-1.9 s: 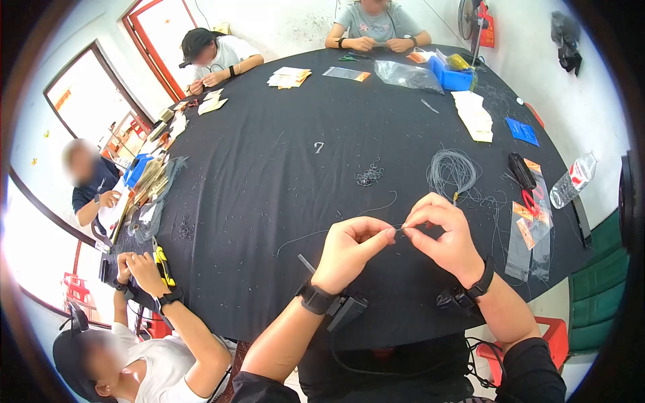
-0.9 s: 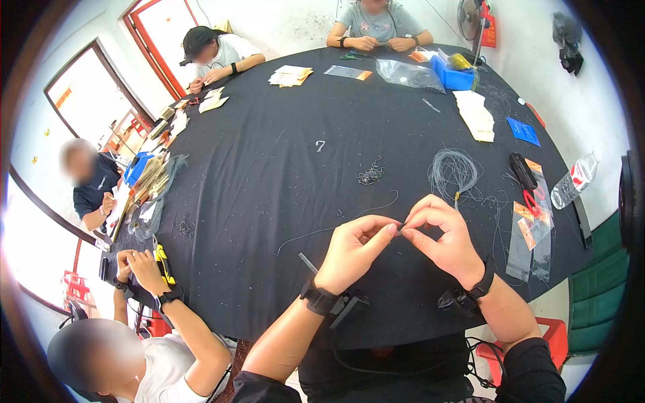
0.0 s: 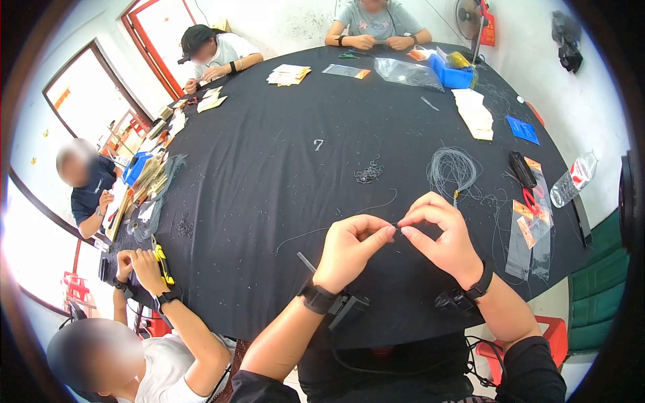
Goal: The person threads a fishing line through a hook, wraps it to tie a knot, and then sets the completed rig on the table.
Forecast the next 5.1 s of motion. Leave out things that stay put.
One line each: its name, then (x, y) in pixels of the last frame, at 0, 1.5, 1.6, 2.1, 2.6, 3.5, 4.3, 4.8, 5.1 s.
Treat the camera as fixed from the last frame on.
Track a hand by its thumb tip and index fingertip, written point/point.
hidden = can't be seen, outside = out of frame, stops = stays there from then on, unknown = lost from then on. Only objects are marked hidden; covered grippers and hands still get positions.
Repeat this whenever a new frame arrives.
small metal fishing hook: (395, 228) (398, 230) (397, 228) (397, 231) (397, 229) (390, 223) (366, 204) (407, 251) (410, 258)
thin gray fishing line strand: (401, 226) (402, 227) (402, 226) (401, 228) (401, 226) (414, 220) (409, 234) (414, 261) (415, 261)
left hand: (391, 230)/(390, 230) (393, 234)/(391, 231) (392, 233)/(391, 230) (394, 235)/(391, 232) (392, 232)/(391, 231) (383, 224)/(387, 228) (358, 207)/(365, 211) (399, 255)/(398, 249) (401, 261)/(402, 255)
right hand: (407, 232)/(407, 225) (404, 234)/(407, 230) (404, 234)/(408, 229) (403, 234)/(406, 230) (404, 230)/(403, 229) (385, 285)/(371, 268) (498, 204)/(473, 223) (421, 251)/(448, 254) (420, 262)/(439, 267)

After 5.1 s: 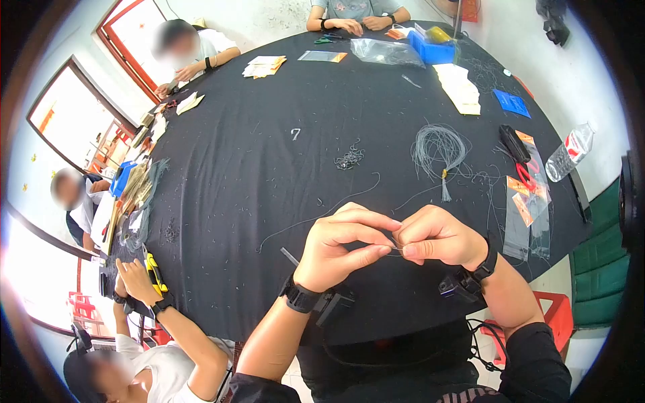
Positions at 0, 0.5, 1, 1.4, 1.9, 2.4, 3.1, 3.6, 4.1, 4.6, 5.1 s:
small metal fishing hook: (394, 248) (394, 249) (394, 247) (395, 247) (393, 246) (374, 219) (382, 231) (386, 240) (371, 220) (380, 230) (367, 215)
thin gray fishing line strand: (399, 252) (397, 254) (396, 255) (396, 255) (395, 256) (384, 240) (392, 238) (397, 235) (386, 236) (392, 233) (379, 236)
left hand: (385, 252)/(385, 246) (386, 253)/(386, 247) (387, 252)/(388, 245) (388, 252)/(389, 244) (386, 250)/(382, 247) (365, 223)/(362, 226) (372, 237)/(370, 236) (380, 244)/(373, 245) (364, 224)/(360, 228) (375, 235)/(367, 237) (358, 221)/(356, 224)
right hand: (404, 253)/(427, 257) (401, 259)/(418, 266) (399, 257)/(417, 262) (400, 257)/(415, 263) (398, 256)/(414, 263) (394, 227)/(392, 230) (401, 224)/(402, 225) (398, 220)/(401, 215) (392, 224)/(395, 223) (398, 215)/(400, 213) (392, 234)/(393, 232)

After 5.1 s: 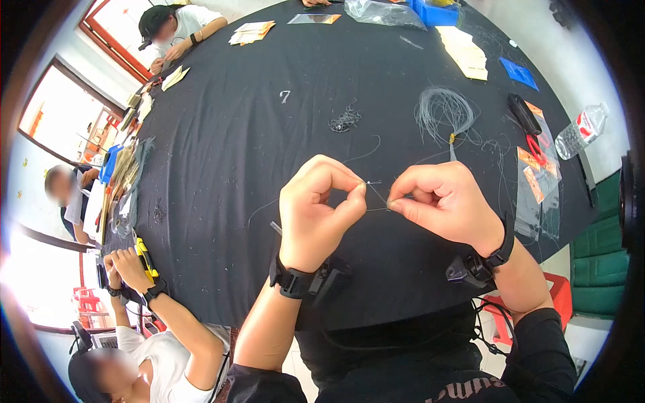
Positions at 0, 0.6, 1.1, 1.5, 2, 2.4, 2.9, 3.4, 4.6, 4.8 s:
small metal fishing hook: (368, 182) (378, 192) (378, 192) (384, 197) (379, 190) (374, 186) (378, 189) (382, 192) (384, 200) (386, 201)
thin gray fishing line strand: (383, 208) (396, 200) (389, 203) (394, 212) (388, 218) (385, 217) (393, 211) stops
left hand: (357, 190)/(355, 193) (365, 198)/(363, 199) (369, 198)/(365, 198) (375, 202)/(372, 203) (371, 194)/(368, 194) (363, 189)/(363, 188) (364, 193)/(362, 194) (372, 194)/(368, 196) (371, 202)/(368, 205) (373, 204)/(371, 205)
right hand: (398, 206)/(399, 204) (407, 191)/(412, 191) (389, 200)/(375, 185) (397, 196)/(399, 194) (390, 199)/(393, 198) (389, 204)/(392, 200) (405, 190)/(404, 188) stops

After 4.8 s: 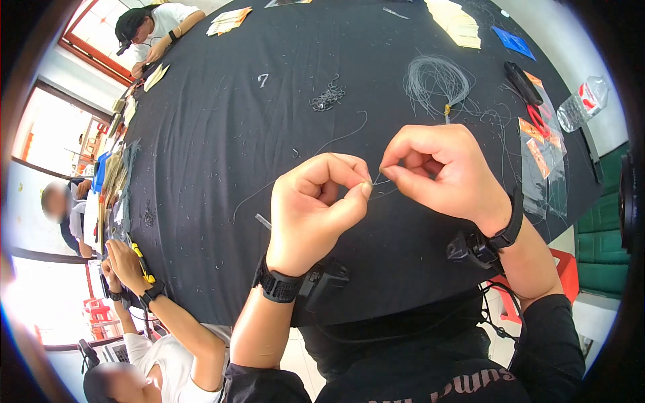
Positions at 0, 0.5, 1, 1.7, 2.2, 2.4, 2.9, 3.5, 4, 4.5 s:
small metal fishing hook: (374, 183) (365, 175) (368, 176) (362, 170) (366, 172) (366, 172) (365, 174) (368, 178) (375, 201) (381, 208)
thin gray fishing line strand: (387, 191) (382, 196) (384, 193) (372, 200) (385, 193) (386, 192) (382, 192) (381, 193) (387, 201) (390, 204)
left hand: (360, 188)/(357, 190) (355, 179)/(349, 180) (357, 180)/(352, 179) (354, 178)/(344, 178) (354, 180)/(348, 180) (354, 180)/(348, 179) (354, 179)/(347, 178) (358, 183)/(351, 183) (363, 199)/(358, 204) (368, 206)/(363, 216)
right hand: (395, 173)/(396, 170) (389, 176)/(393, 173) (397, 169)/(395, 167) (379, 195)/(385, 190) (399, 171)/(396, 167) (401, 171)/(398, 167) (404, 185)/(402, 179) (396, 191)/(392, 169) (400, 204)/(399, 192) (403, 204)/(404, 195)

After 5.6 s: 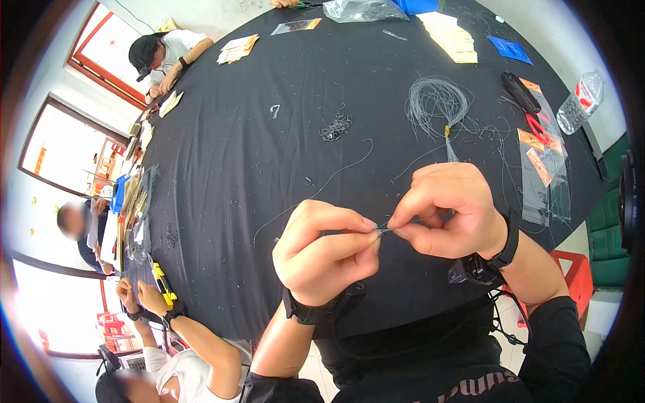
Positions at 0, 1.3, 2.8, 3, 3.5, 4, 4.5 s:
small metal fishing hook: (381, 231) (383, 220) (364, 204) (363, 200) (371, 204) (384, 214) (370, 211)
thin gray fishing line strand: (388, 230) (391, 221) (378, 211) (379, 212) (388, 215) (395, 218) (385, 246)
left hand: (369, 230)/(370, 237) (373, 227)/(370, 227) (349, 208)/(348, 208) (350, 206)/(347, 205) (357, 211)/(357, 209) (368, 219)/(369, 216) (355, 213)/(354, 214)
right hand: (403, 231)/(400, 223) (402, 217)/(399, 207) (397, 211)/(398, 202) (397, 211)/(400, 203) (401, 199)/(405, 194) (402, 195)/(404, 190) (381, 217)/(385, 218)

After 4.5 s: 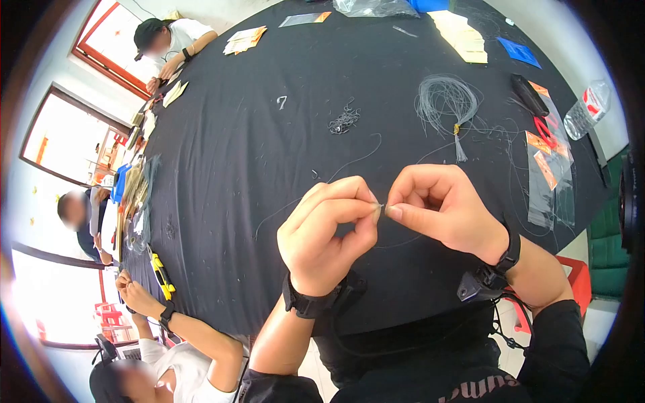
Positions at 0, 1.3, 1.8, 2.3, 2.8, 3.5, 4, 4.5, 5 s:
small metal fishing hook: (381, 206) (380, 198) (386, 203) (394, 209) (392, 209) (383, 196) (386, 200) (397, 213) (395, 214)
thin gray fishing line strand: (395, 243) (401, 223) (391, 198) (396, 224) (392, 222) (387, 203) (388, 204) (398, 207) (398, 212)
left hand: (364, 208)/(365, 208) (368, 203)/(366, 199) (375, 208)/(374, 204) (383, 215)/(382, 211) (379, 213)/(375, 210) (368, 202)/(366, 201) (370, 206)/(372, 204) (385, 221)/(384, 216) (383, 217)/(378, 214)
right hand: (391, 213)/(396, 214) (416, 190)/(420, 188) (405, 202)/(388, 165) (407, 200)/(397, 187) (403, 204)/(410, 201) (400, 202)/(403, 196) (400, 205)/(404, 201) (400, 198)/(407, 194) (394, 198)/(398, 203)

